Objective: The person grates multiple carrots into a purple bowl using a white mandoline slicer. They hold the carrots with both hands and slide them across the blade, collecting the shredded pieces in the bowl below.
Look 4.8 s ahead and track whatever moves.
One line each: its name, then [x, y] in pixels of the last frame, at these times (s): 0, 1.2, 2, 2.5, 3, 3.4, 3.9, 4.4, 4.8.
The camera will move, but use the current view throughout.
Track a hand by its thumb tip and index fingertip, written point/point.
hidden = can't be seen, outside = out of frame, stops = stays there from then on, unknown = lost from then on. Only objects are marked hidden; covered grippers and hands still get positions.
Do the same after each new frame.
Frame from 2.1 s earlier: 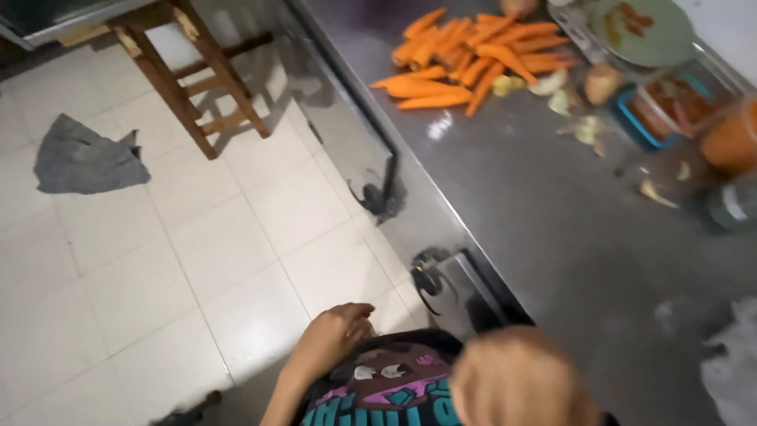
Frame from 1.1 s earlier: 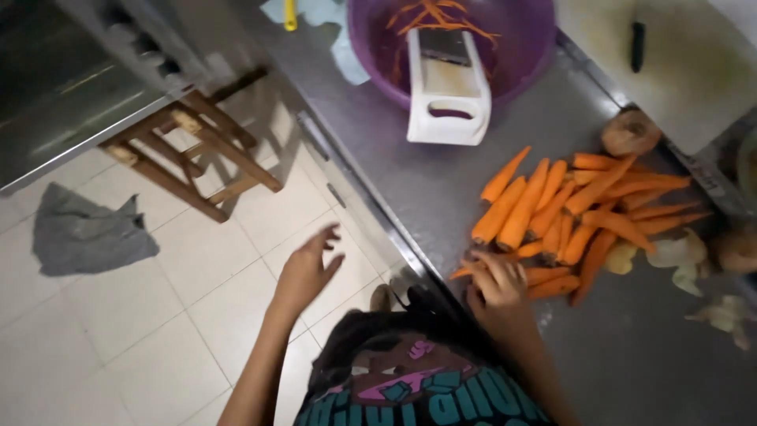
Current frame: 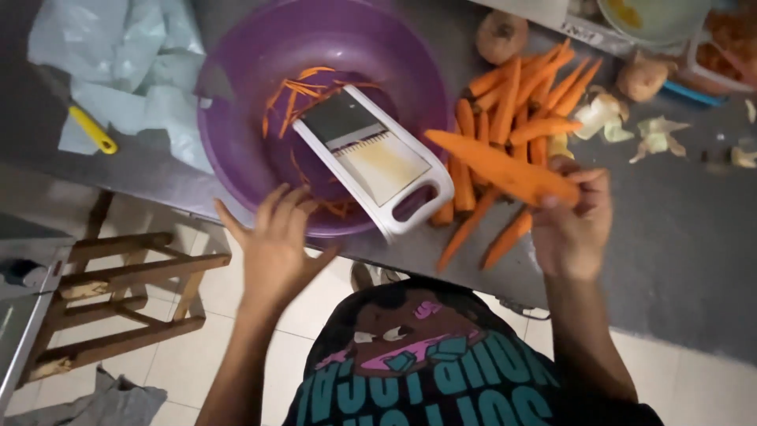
purple plastic bowl: [324, 116] [297, 138] stops
white mandoline slicer: [374, 161] [339, 209] [336, 212] [335, 221] [332, 214] [329, 221] [335, 220] [322, 211] [336, 220]
peeled orange carrot: [506, 169] hidden hidden [411, 205] [301, 175] [402, 202] [280, 156] [323, 178] [302, 138]
left hand: [343, 242]/[315, 201] [354, 223]/[363, 215] [375, 220]/[361, 200] [384, 241]/[361, 227] [361, 236]/[364, 242] [367, 242]/[359, 250] [380, 246]/[356, 247] [353, 239]/[361, 239] [382, 246]/[355, 242]

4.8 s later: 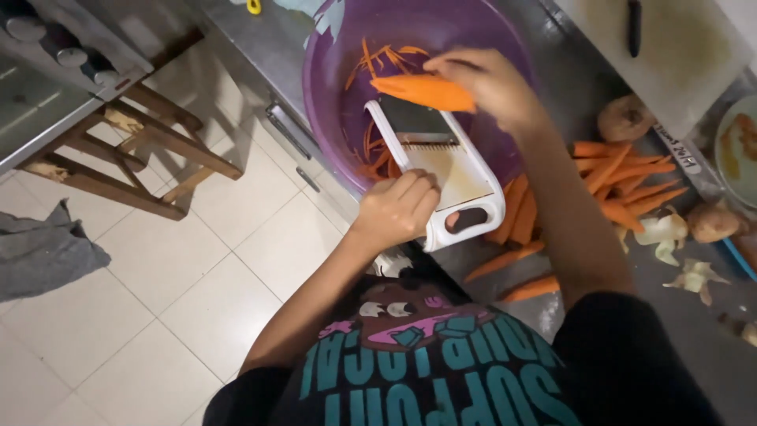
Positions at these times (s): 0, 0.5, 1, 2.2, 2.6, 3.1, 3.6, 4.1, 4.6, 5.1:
white mandoline slicer: [436, 166] [443, 163] [431, 158] [433, 154] [434, 158] [426, 150] [430, 152] [433, 154] stops
peeled orange carrot: [426, 91] [471, 100] [435, 135] [466, 184] [389, 84] [430, 147] [469, 173] [397, 80] [501, 37] [461, 121]
left hand: [458, 210]/[429, 197] [461, 212]/[434, 193] [439, 188]/[434, 193] [437, 180]/[431, 194] [442, 181]/[436, 187] [436, 188]/[432, 197] [448, 190]/[435, 179] [433, 179]/[434, 179] [460, 203]/[435, 180] [439, 188]/[440, 177]
right hand: [441, 68]/[424, 67] [493, 123]/[482, 88] [449, 162]/[431, 129] [476, 192]/[470, 163] [396, 99]/[392, 80] [444, 163]/[438, 144] [475, 160]/[487, 163] [401, 79]/[412, 81] [519, 52]/[475, 58] [474, 150]/[478, 113]

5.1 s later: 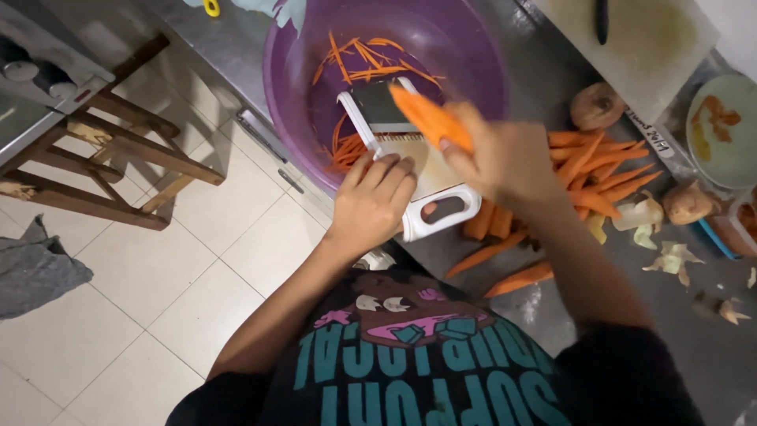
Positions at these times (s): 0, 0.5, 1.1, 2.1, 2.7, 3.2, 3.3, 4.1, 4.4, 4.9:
peeled orange carrot: [432, 118] [431, 156] [368, 82] [446, 166] [371, 84] [429, 156] [414, 142] [424, 155] [407, 135] [394, 89]
left hand: [412, 188]/[413, 177] [406, 183]/[411, 177] [424, 194]/[410, 179] [417, 184]/[417, 178] [426, 191]/[412, 178] [419, 184]/[418, 179] [417, 184]/[417, 179] [411, 183]/[415, 179] [414, 185]/[416, 183] [434, 204]/[413, 179]
right hand: [447, 148]/[449, 110] [454, 170]/[438, 146] [375, 91]/[368, 77] [443, 175]/[439, 148] [383, 91]/[384, 85] [439, 174]/[445, 154] [419, 158]/[425, 141] [428, 163]/[449, 157] [408, 144]/[420, 136] [404, 70]/[402, 78]

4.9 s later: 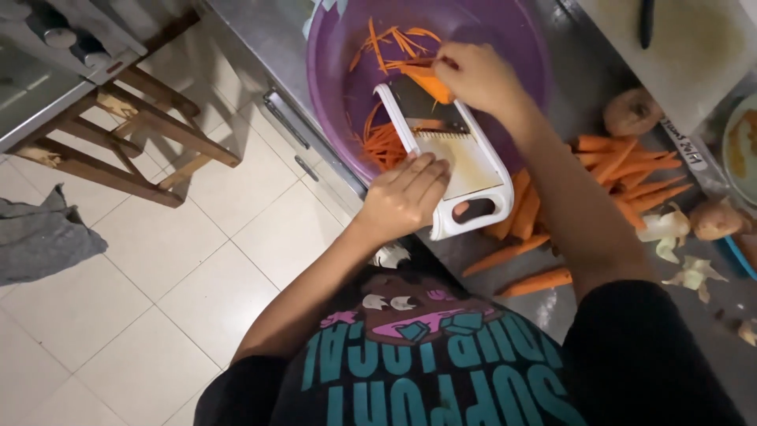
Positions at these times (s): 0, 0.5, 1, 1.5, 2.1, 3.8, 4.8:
peeled orange carrot: [428, 82] [432, 84] [461, 146] [410, 68] [428, 112] hidden hidden
left hand: [466, 200]/[445, 174] [467, 200]/[447, 172] [447, 177]/[449, 172] [447, 182]/[449, 176] [449, 176]/[451, 173] [470, 183]/[447, 152] [472, 186]/[442, 166]
right hand: [441, 62]/[437, 71] [444, 80]/[444, 73] [466, 157]/[469, 133] [413, 78]/[418, 64] [433, 127]/[444, 115] [388, 42]/[396, 30] [411, 70]/[413, 66]

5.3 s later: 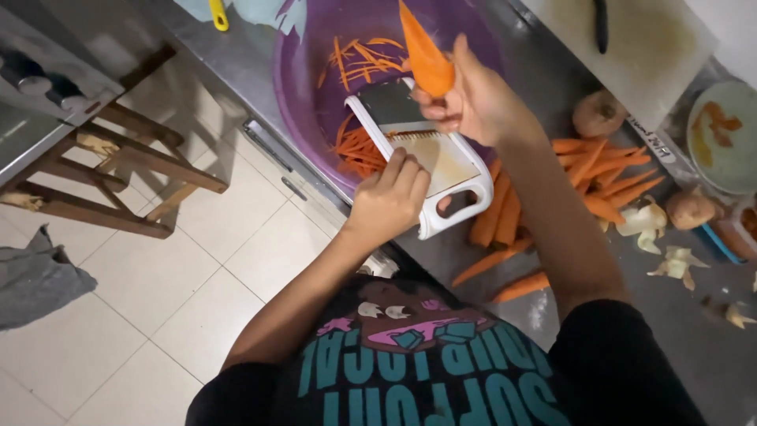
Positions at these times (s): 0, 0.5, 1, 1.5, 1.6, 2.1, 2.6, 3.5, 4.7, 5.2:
white mandoline slicer: [421, 154] [414, 154] [407, 141] [414, 157] [413, 157] [416, 151] [419, 160] stops
peeled orange carrot: [427, 54] [448, 152] [411, 127] [406, 119] [429, 148] [403, 127] [411, 65] [433, 138] [389, 77] [405, 114]
left hand: [449, 198]/[415, 178] [423, 177]/[419, 174] [419, 169]/[418, 163] [440, 197]/[407, 182] [439, 198]/[410, 178] [440, 193]/[415, 172] [440, 208]/[407, 185] [417, 184]/[413, 181] [422, 181]/[419, 183] [426, 185]/[420, 187]
right hand: [462, 37]/[413, 80] [449, 161]/[464, 141] [418, 143]/[414, 131] [410, 101]/[428, 107] [445, 138]/[455, 142] [409, 130]/[420, 133] [430, 37]/[423, 47] [439, 139]/[456, 130] [397, 91]/[393, 73] [411, 135]/[404, 116]

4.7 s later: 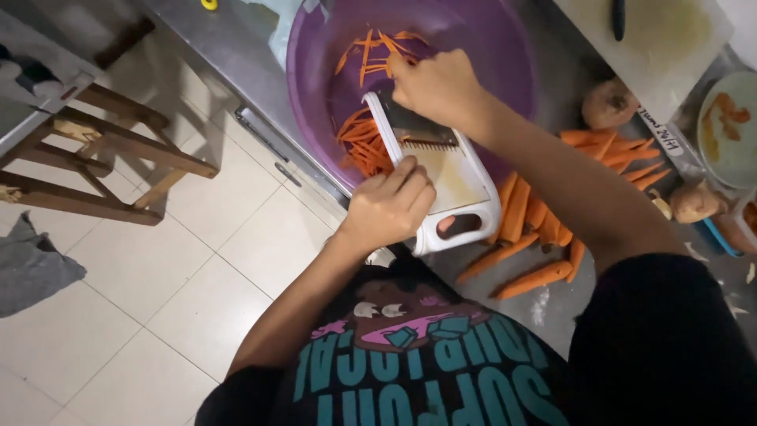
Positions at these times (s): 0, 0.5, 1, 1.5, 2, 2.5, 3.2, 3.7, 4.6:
white mandoline slicer: [433, 168] [430, 166] [445, 200] [457, 192] [468, 175] [460, 176] [448, 172] [450, 175] [445, 165]
peeled orange carrot: [392, 67] [409, 108] [595, 108] [533, 92] hidden hidden hidden hidden hidden
peeled orange carrot: [503, 207] [503, 207] [503, 207] [503, 207] [502, 205] [539, 195] [477, 185] [447, 128] [412, 77]
left hand: [432, 191]/[427, 190] [436, 194]/[428, 193] [443, 225]/[429, 226] [454, 208]/[448, 217] [466, 191]/[456, 198] [461, 201]/[450, 197] [448, 203]/[445, 200] [443, 195]/[438, 209] [445, 193]/[443, 192]
right hand: [400, 83]/[397, 64] [415, 131]/[408, 111] [630, 93]/[603, 98] [527, 191]/[526, 187] [473, 244]/[493, 204] [552, 230]/[552, 199] [488, 212]/[480, 176] [455, 138]/[425, 103] [406, 101]/[422, 91]

